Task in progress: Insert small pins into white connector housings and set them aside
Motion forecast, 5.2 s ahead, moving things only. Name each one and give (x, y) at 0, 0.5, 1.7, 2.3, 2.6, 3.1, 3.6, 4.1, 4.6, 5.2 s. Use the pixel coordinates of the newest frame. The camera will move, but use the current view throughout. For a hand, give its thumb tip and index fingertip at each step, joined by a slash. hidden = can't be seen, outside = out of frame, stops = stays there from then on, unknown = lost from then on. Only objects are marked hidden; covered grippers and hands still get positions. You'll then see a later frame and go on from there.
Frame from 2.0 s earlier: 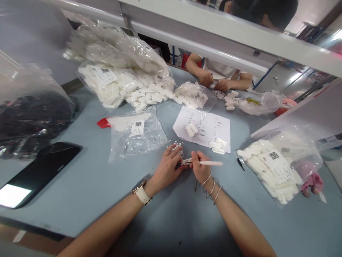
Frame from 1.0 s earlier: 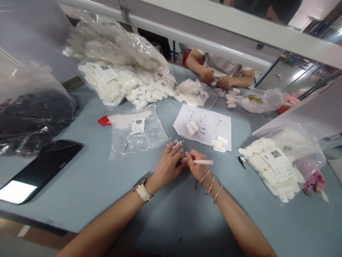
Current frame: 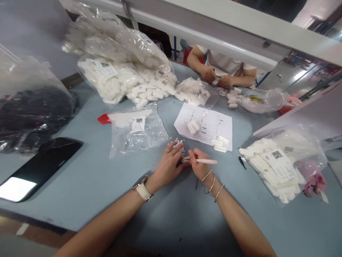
white-handled pick tool: (204, 161) (208, 164) (227, 158) (217, 159) (222, 160) (204, 177) (246, 152) (248, 151) (245, 149) (200, 127)
white connector housing: (186, 160) (187, 160) (189, 159) (189, 160) (189, 160) (188, 160) (230, 140) (229, 150) stops
left hand: (186, 161)/(183, 162) (185, 162)/(182, 162) (186, 162)/(183, 162) (185, 163)/(182, 161) (185, 162)/(183, 161) (182, 161)/(185, 159) (183, 158)/(184, 152) (184, 160)/(185, 153) (181, 159)/(185, 158) (180, 157)/(186, 152)
right hand: (189, 151)/(195, 161) (193, 151)/(196, 162) (215, 142)/(212, 153) (200, 151)/(207, 162) (205, 149)/(209, 158) (187, 165)/(194, 169) (230, 143)/(237, 147) (235, 141)/(241, 144) (241, 136)/(239, 136) (196, 129)/(198, 128)

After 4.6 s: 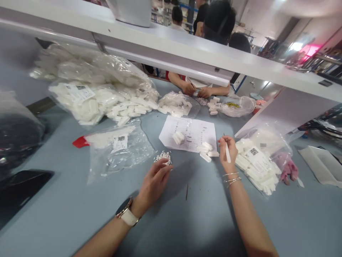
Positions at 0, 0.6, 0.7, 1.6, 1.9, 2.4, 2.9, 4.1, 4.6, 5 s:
white-handled pick tool: (227, 151) (185, 136) (187, 136) (190, 171) (191, 172) (173, 183) (177, 179) (182, 176) (190, 171) (188, 175)
white connector housing: (180, 136) (180, 137) (181, 137) (171, 165) (168, 163) (160, 158) (161, 158) (165, 157) (168, 161) (171, 166)
left hand: (168, 170)/(172, 168) (166, 169)/(171, 163) (167, 169)/(171, 163) (169, 170)/(169, 164) (163, 167)/(163, 162) (158, 162)/(153, 157) (159, 163)/(155, 157) (161, 163)/(160, 160) (164, 165)/(164, 161) (169, 169)/(169, 165)
right hand: (222, 139)/(220, 140) (182, 139)/(183, 137) (183, 138)/(185, 137) (173, 171)/(184, 168) (179, 167)/(187, 166) (170, 175)/(165, 161) (175, 168)/(170, 170) (175, 169)/(182, 173) (182, 160)/(190, 165) (179, 165)/(188, 169)

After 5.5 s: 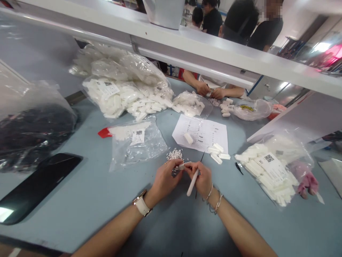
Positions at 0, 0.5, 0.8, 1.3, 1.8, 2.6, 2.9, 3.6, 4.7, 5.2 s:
white-handled pick tool: (193, 181) (193, 181) (192, 181) (191, 182) (188, 185) (188, 187) (189, 188) (197, 179) (197, 178) (193, 183)
right hand: (186, 169)/(193, 175) (187, 169)/(192, 176) (188, 169)/(191, 177) (189, 169)/(190, 178) (190, 171)/(186, 180) (189, 174)/(183, 183) (189, 173)/(183, 178) (191, 166)/(196, 173) (190, 166)/(197, 172) (189, 169)/(188, 176)

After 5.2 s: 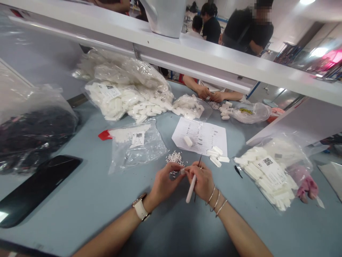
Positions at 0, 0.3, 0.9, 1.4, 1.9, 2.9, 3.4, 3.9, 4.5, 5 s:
white-handled pick tool: (192, 186) (190, 189) (192, 175) (196, 179) (193, 183) (193, 183) (200, 176) (197, 179) (198, 173) (199, 178)
white connector housing: (183, 171) (182, 169) (180, 160) (182, 167) (182, 167) (178, 160) (182, 164) (183, 167) stops
left hand: (183, 172)/(180, 170) (182, 169)/(177, 167) (177, 164)/(171, 160) (181, 169)/(178, 166) (181, 170)/(176, 165) (176, 163)/(168, 159) (179, 167)/(174, 162) (181, 170)/(176, 165) (180, 171)/(178, 167) (181, 172)/(182, 168)
right hand: (188, 172)/(187, 179) (188, 174)/(181, 174) (191, 164)/(191, 170) (187, 165)/(194, 173) (188, 169)/(188, 176) (187, 171)/(189, 177) (189, 165)/(197, 170) (188, 166)/(195, 172) (188, 167)/(196, 168) (185, 170)/(194, 173)

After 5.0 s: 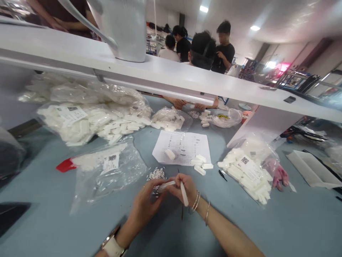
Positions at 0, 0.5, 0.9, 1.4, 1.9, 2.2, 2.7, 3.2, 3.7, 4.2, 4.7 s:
white-handled pick tool: (183, 191) (177, 196) (183, 188) (184, 187) (180, 187) (178, 197) (177, 202) (178, 202) (177, 197) (178, 198) (181, 194)
white connector housing: (167, 185) (158, 177) (160, 178) (163, 180) (163, 180) (163, 185) (164, 188) stops
left hand: (163, 190)/(165, 185) (156, 181)/(154, 178) (157, 182)/(156, 179) (162, 184)/(159, 183) (162, 184)/(157, 182) (164, 187)/(161, 185) (165, 190)/(162, 187) stops
right hand: (167, 187)/(178, 187) (171, 183)/(172, 190) (173, 180)/(180, 183) (173, 177)/(182, 181) (174, 182)/(180, 184) (168, 185)/(175, 191) (169, 188)/(170, 198) (170, 188)/(172, 196) (173, 188)/(173, 192) (172, 188)/(173, 193) (174, 186)/(178, 187)

